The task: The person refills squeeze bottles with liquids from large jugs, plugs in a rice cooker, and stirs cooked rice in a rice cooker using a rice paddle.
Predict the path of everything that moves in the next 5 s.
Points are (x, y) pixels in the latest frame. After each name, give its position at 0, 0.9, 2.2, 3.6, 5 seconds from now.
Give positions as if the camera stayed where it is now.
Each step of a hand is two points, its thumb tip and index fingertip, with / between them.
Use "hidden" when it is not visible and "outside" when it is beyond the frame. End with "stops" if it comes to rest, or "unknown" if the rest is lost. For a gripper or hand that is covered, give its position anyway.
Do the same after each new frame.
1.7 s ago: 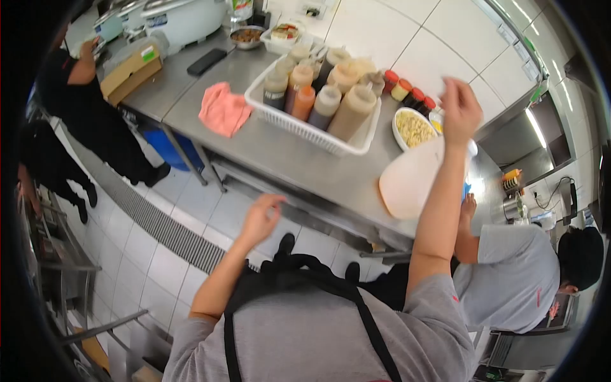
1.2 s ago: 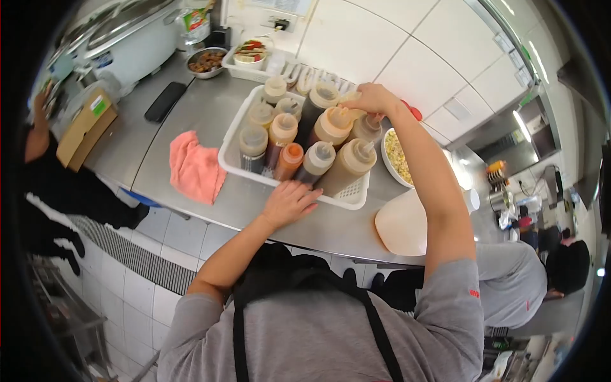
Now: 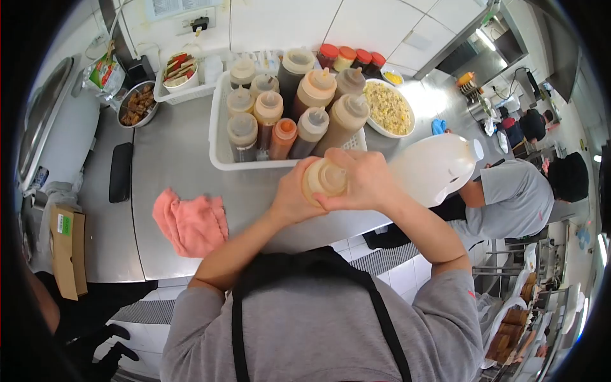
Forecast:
squeeze bottle of orange liquid: (319, 186) (318, 173) (307, 181) stops
clear nozzle cap: (329, 178) (335, 164) (238, 195) (243, 210) (243, 210)
large white plastic jug: (432, 169) (432, 169) (432, 169) (409, 183) (414, 163)
white jug cap: (475, 150) (475, 150) (475, 150) (352, 119) (251, 132)
left hand: (334, 198)/(318, 154) (352, 192)/(341, 132) (246, 212)/(234, 169) (353, 154)/(385, 130) (234, 139)/(243, 128)
right hand: (324, 192)/(330, 156) (318, 195)/(341, 149) (412, 183)/(450, 178) (418, 172)/(423, 139) (389, 166)/(381, 134)

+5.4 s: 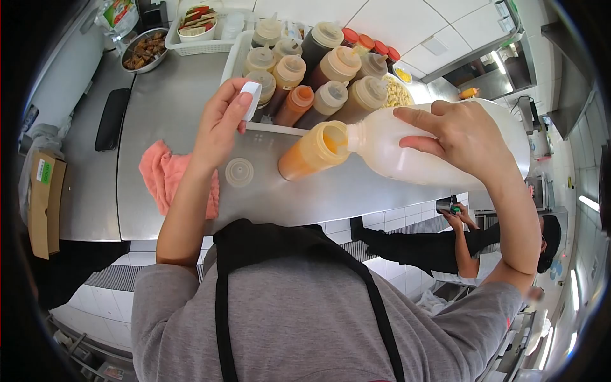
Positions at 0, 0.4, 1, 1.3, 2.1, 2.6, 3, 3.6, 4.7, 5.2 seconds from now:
clear nozzle cap: (239, 172) (239, 172) (239, 172) (239, 172) (239, 172) (239, 172) (239, 172) (239, 172) (336, 147) (335, 152)
large white plastic jug: (430, 145) (438, 132) (455, 95) (455, 80) (447, 109) (402, 162) (413, 161) (409, 157) stops
white jug cap: (250, 99) (247, 104) (243, 111) (250, 111) (270, 109) (324, 129) (307, 106) (211, 115) hidden hidden
right hand: (411, 145)/(409, 112) (410, 140)/(403, 108) (393, 119)/(396, 109) (396, 108)/(402, 114) (403, 125)/(401, 112) (415, 156)/(423, 132) (444, 166)/(452, 159) (312, 204)/(303, 195) (340, 154)/(324, 116) (344, 171)/(339, 134)

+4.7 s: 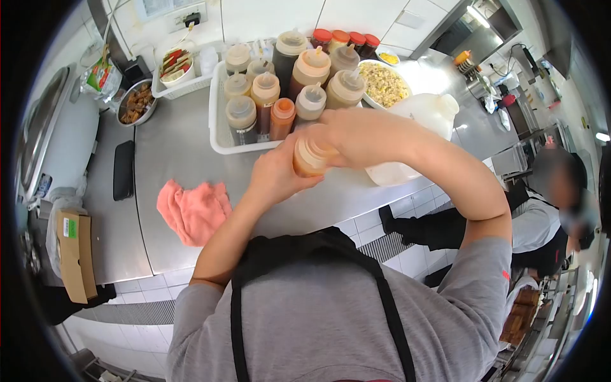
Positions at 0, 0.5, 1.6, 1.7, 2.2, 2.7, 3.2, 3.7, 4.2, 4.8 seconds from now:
squeeze bottle of orange liquid: (306, 162) (307, 169) (328, 171) (372, 130) (337, 18) (324, 43) stops
clear nozzle cap: (315, 150) (319, 154) (360, 142) (428, 86) outside (327, 38) stops
white jug cap: hidden hidden hidden (221, 181) (216, 175) (246, 166) (343, 150) (452, 102) (452, 102) (447, 106)
left hand: (319, 173)/(304, 134) (317, 187)/(308, 144) (268, 183)/(267, 153) (218, 168)/(230, 147) (204, 167)/(217, 156) (245, 167)/(247, 152) (342, 168)/(336, 120) (245, 184)/(235, 163) (218, 190)/(210, 179) (297, 185)/(296, 171)
right hand: (317, 155)/(294, 124) (330, 171)/(319, 136) (337, 172)/(353, 127) (409, 108)/(412, 70) outside (315, 28)/(326, 4) (341, 166)/(342, 130) (459, 113)/(448, 90) (450, 118)/(446, 95) (430, 141)/(423, 149)

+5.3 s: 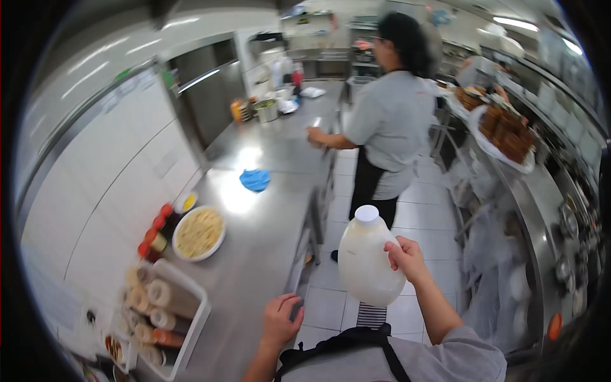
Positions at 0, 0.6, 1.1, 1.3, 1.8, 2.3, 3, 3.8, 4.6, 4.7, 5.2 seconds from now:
large white plastic jug: (369, 260) (451, 286) (472, 254) (478, 243) (442, 151) (404, 117) (365, 88) (345, 99) (306, 90) (304, 88) (263, 84)
white jug cap: (367, 214) (451, 267) (478, 263) (481, 235) (445, 142) (423, 134) (367, 87) (343, 95) (304, 85) (302, 85) (260, 80)
left hand: (300, 307)/(296, 297) (427, 219)/(426, 207) (427, 148)/(423, 142) (426, 140)/(424, 137) (391, 139)/(385, 139) (372, 96)/(368, 96) (345, 83)/(341, 84) (312, 96)/(312, 97) (255, 64)/(252, 62) (250, 63)/(248, 61) (244, 70)/(242, 69)
right hand: (387, 241)/(387, 251) (451, 280)/(456, 278) (464, 247)/(466, 252) (463, 230)/(465, 234) (443, 147)/(446, 149) (419, 135)/(422, 137) (367, 89)/(368, 89) (344, 96)/(346, 98) (305, 86)/(307, 87) (303, 86)/(305, 86) (262, 81)/(263, 81)

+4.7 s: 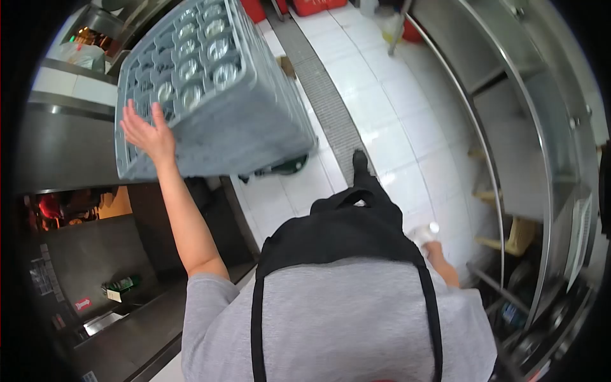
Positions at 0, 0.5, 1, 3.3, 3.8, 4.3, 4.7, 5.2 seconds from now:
large white plastic jug: (421, 236) (379, 53) outside hidden hidden hidden hidden hidden
white jug cap: (433, 228) (382, 37) outside hidden hidden hidden hidden hidden
clear plastic bag of bottles: hidden (82, 66) (82, 66) (69, 73) (79, 64) (79, 64) (79, 64) hidden
left hand: (155, 108)/(129, 105) (155, 111)/(136, 119) (161, 173)/(157, 194) unknown
right hand: (420, 241)/(425, 243) (382, 51)/(388, 50) outside unknown

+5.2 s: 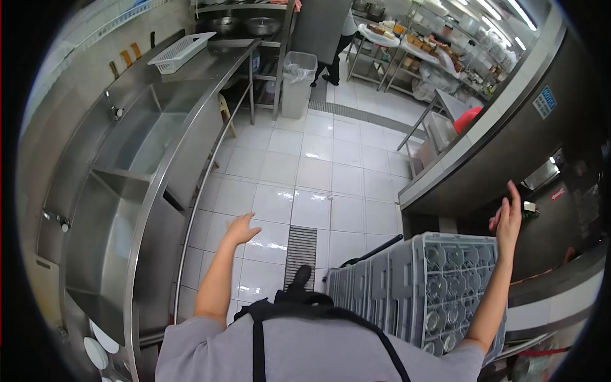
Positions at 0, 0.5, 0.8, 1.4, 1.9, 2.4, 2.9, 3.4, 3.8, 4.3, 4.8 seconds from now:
left hand: (256, 230)/(249, 215) (233, 238)/(227, 243) (267, 166)/(261, 169) (334, 106)/(330, 104) (349, 91)/(346, 92) (391, 77)/(390, 76) (396, 77)/(394, 77) (440, 94)/(440, 94) (446, 102)/(444, 102) (500, 124)/(500, 125) (509, 131)/(509, 133)
right hand: (501, 196)/(501, 184) (392, 127)/(390, 125) (387, 180)/(387, 184) (405, 135)/(405, 138) (420, 96)/(419, 98) (445, 73)/(446, 73) (450, 80)/(450, 80) (474, 101)/(477, 102) (489, 109)/(490, 109) (511, 135)/(514, 136) (519, 150)/(520, 151)

